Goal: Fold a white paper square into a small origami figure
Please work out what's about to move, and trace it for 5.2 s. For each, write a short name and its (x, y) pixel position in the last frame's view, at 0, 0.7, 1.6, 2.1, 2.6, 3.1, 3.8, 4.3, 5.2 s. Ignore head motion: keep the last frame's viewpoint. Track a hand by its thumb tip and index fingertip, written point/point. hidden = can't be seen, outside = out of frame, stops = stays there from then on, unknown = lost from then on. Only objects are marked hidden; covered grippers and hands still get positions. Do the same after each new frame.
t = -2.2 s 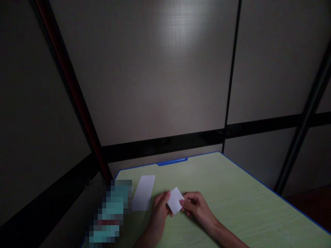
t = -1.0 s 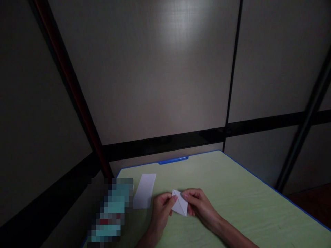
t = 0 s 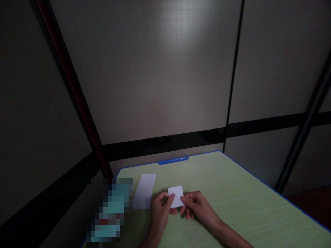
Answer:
folded white paper square: (176, 197) (178, 198) (177, 203) (177, 203) (177, 204) (180, 213) (179, 209) (176, 205) (176, 199)
left hand: (177, 194)/(175, 201) (177, 195)/(176, 205) (175, 193)/(177, 201) (169, 187)/(175, 198) (173, 192)/(171, 203) (178, 197)/(173, 209) (176, 196)/(173, 209) (172, 194)/(170, 206) (178, 197)/(179, 199)
right hand: (181, 196)/(182, 210) (180, 195)/(183, 210) (179, 202)/(183, 216) (179, 200)/(183, 215) (178, 202)/(183, 217) (180, 199)/(185, 212) (178, 203)/(182, 215) (178, 204)/(179, 217) (182, 197)/(182, 210)

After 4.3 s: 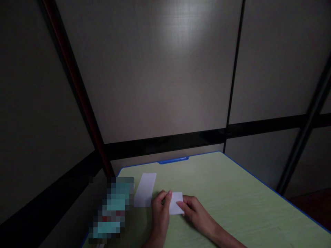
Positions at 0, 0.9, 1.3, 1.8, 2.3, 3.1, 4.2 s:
folded white paper square: (176, 203) (176, 197) (176, 199) (185, 214) (182, 207) (178, 206) (180, 199)
left hand: (172, 192)/(170, 204) (178, 195)/(179, 197) (179, 197)/(179, 201) (186, 205)/(182, 214) (179, 197)/(176, 211) (177, 195)/(178, 202) (175, 193)/(172, 205)
right hand: (177, 201)/(178, 214) (181, 195)/(182, 208) (182, 197)/(185, 202) (182, 197)/(188, 204) (182, 196)/(189, 205) (180, 202)/(186, 210) (184, 192)/(187, 204)

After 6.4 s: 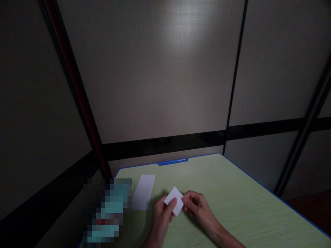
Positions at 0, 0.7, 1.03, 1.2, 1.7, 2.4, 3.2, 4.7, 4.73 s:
folded white paper square: (175, 201) (174, 200) (174, 200) (174, 200) (175, 201) (175, 202) (174, 204) (179, 209) (179, 209)
right hand: (182, 197)/(186, 207) (182, 203)/(183, 207) (183, 200)/(182, 207) (183, 201)/(182, 206) (184, 199)/(185, 208) (184, 200)/(185, 209) (183, 201)/(184, 209) (185, 207)/(183, 208) (185, 206)/(183, 208)

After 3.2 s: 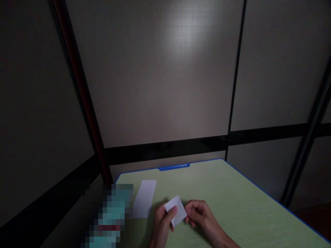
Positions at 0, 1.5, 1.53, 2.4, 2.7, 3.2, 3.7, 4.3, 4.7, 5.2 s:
folded white paper square: (176, 211) (180, 217) stops
left hand: (178, 206)/(179, 211) (182, 208)/(183, 217) (183, 208)/(183, 218) (185, 212)/(184, 220) stops
right hand: (185, 208)/(185, 217) (187, 215)/(184, 216) (187, 214)/(185, 216) (187, 209)/(189, 214) (186, 207)/(190, 214) (186, 208)/(190, 212) (186, 207)/(189, 212) (185, 205)/(188, 211) (184, 207)/(187, 211) (184, 208)/(188, 212)

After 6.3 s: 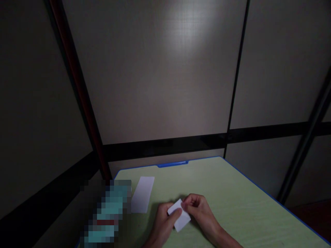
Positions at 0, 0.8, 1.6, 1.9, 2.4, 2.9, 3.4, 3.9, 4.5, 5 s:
folded white paper square: (179, 215) (178, 213) (178, 213) (176, 209) (176, 208) (176, 209) (175, 207) (174, 206) (178, 210) (177, 211)
left hand: (184, 208)/(182, 217) (181, 207)/(181, 212) (181, 205)/(181, 209) (178, 201)/(179, 209) (180, 204)/(180, 211) (178, 203)/(178, 210) (177, 202)/(176, 210) (176, 201)/(175, 210) (180, 205)/(178, 214) (182, 207)/(179, 215)
right hand: (182, 205)/(186, 209) (181, 202)/(184, 210) (180, 201)/(185, 209) (181, 201)/(183, 201) (181, 208)/(182, 204) (181, 211)/(185, 211) (182, 210)/(181, 205) (182, 209)/(182, 204) (184, 209)/(182, 202) (184, 210)/(183, 206)

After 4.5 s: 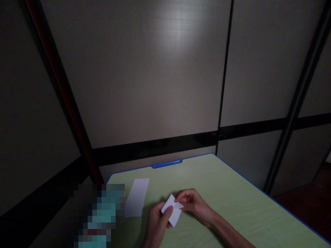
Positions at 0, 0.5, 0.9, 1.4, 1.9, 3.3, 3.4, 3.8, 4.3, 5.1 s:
folded white paper square: (172, 210) (172, 211) (173, 212) (172, 210) (172, 210) (175, 211) (174, 212) (173, 214) (175, 217) (178, 211)
right hand: (178, 209)/(176, 202) (179, 210)/(177, 206) (178, 205)/(178, 205) (180, 208)/(178, 204) (180, 207)/(178, 203) (175, 199)/(178, 202) (175, 201)/(178, 203) (173, 205)/(177, 206) (174, 201)/(177, 207) (178, 198)/(179, 202)

